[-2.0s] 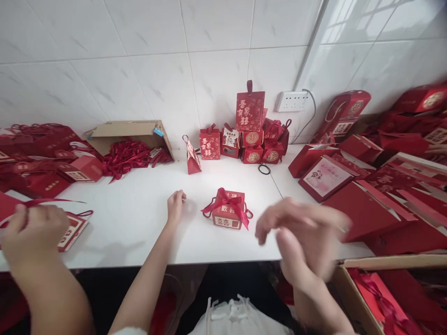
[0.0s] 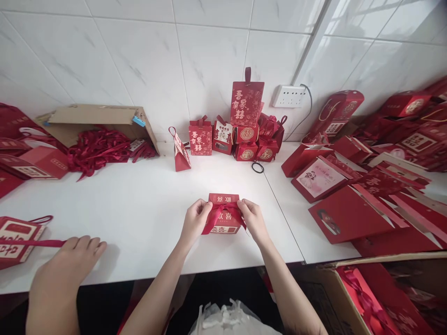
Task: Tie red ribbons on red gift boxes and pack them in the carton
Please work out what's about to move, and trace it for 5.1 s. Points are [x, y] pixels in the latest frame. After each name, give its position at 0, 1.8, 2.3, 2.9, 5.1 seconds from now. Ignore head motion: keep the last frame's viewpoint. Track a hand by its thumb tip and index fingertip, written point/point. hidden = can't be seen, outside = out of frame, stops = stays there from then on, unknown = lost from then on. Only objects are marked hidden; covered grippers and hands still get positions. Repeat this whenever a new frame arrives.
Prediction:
red gift box with ribbon bow and cord handles: [223, 214] [314, 224] [387, 261] outside hidden
left hand: [212, 202]/[205, 215] [245, 187]/[238, 199] [301, 223]/[292, 231] [325, 288]/[346, 284] [305, 290]/[345, 278]
right hand: [238, 200]/[244, 213] [316, 235]/[330, 209] [421, 270]/[369, 250] outside [439, 276]/outside

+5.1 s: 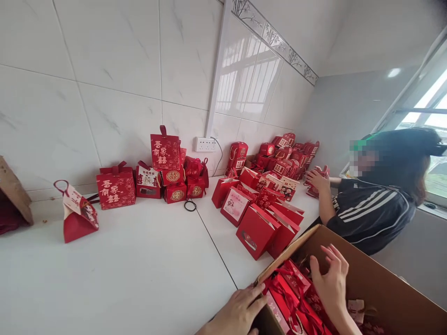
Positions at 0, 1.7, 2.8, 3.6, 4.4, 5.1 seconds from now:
red gift box with cartoon couple: [79, 217] [79, 217] hidden [123, 267] [123, 289] [134, 286]
left hand: outside/[272, 298] [208, 318]/[216, 281] unknown
right hand: [307, 259]/[311, 251] [231, 221]/[229, 213] [190, 264]/[184, 268] [117, 232]/[120, 235] [126, 258]/[134, 250] [139, 252]/[141, 252]

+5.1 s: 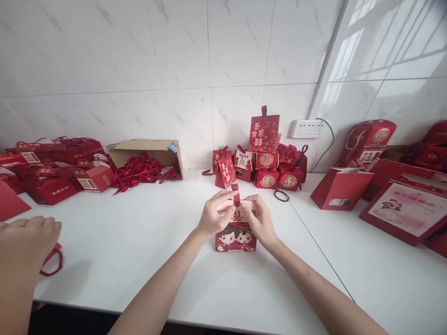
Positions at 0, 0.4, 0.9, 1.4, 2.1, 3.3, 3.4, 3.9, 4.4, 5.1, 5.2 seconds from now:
red gift box with cartoon couple: [235, 231] [237, 231] [238, 231] [240, 233] [240, 233] [247, 200] [249, 211] [245, 203] [247, 203] [274, 228] [293, 240]
left hand: [234, 206]/[240, 192] [235, 204]/[240, 192] [236, 205]/[240, 192] [236, 206]/[241, 194] [236, 206]/[239, 194] [243, 216]/[231, 191] [234, 207]/[233, 190] [228, 197]/[230, 194] [231, 201]/[230, 195] [248, 235]/[247, 224] [256, 243]/[257, 234]
right hand: [242, 203]/[243, 205] [242, 203]/[242, 201] [243, 204]/[246, 204] [243, 204]/[247, 203] [244, 203]/[246, 203] [266, 187]/[258, 189] [259, 191]/[254, 196] unknown

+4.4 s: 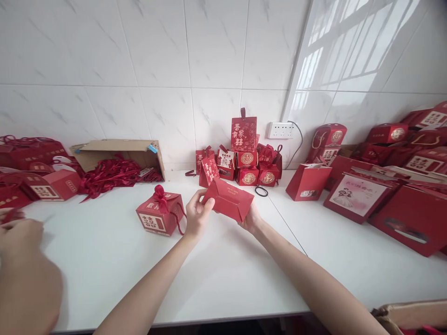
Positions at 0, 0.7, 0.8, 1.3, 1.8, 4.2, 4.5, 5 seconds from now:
red gift box with cartoon couple: [228, 200] [251, 217] [265, 225] [283, 245] [281, 244] outside outside outside
left hand: [213, 199]/[212, 194] [231, 231]/[229, 219] [238, 238]/[238, 228] [257, 258]/[259, 245] [256, 257]/[258, 242] [405, 270]/[370, 252] outside [363, 308]/[370, 277]

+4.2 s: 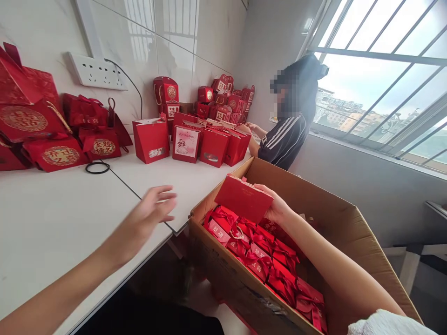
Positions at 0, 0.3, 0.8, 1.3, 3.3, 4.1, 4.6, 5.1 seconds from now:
red gift box with cartoon couple: [243, 198] [230, 197] [269, 177] hidden hidden hidden hidden hidden
left hand: [171, 197]/[173, 192] [219, 186]/[214, 184] [179, 231]/[182, 207] [151, 225]/[148, 211] unknown
right hand: [253, 188]/[249, 189] [249, 186]/[235, 193] [274, 183]/[284, 181] unknown

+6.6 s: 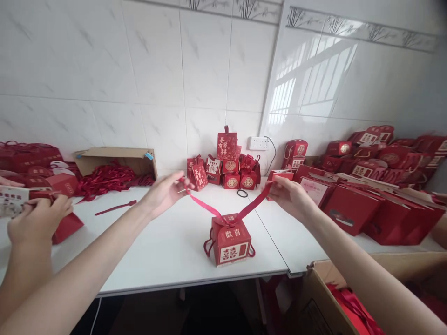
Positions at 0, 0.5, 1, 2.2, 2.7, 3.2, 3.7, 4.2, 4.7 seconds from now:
red gift box with ribbon bow and cord handles: [230, 240] [230, 244] [231, 242] [229, 252] stops
left hand: [185, 175]/[182, 183] [200, 155]/[201, 170] [224, 234]/[213, 243] [214, 238]/[201, 246] [214, 227]/[207, 235] [213, 235]/[216, 238] [226, 224]/[227, 227] [223, 228]/[223, 229] [229, 231]/[230, 236]
right hand: [275, 179]/[273, 185] [265, 163]/[264, 177] [235, 224]/[242, 223] [246, 241]/[256, 247] [233, 229]/[228, 233] [227, 227]/[221, 227] [227, 230]/[227, 225] [225, 228]/[234, 225] [230, 229]/[231, 230]

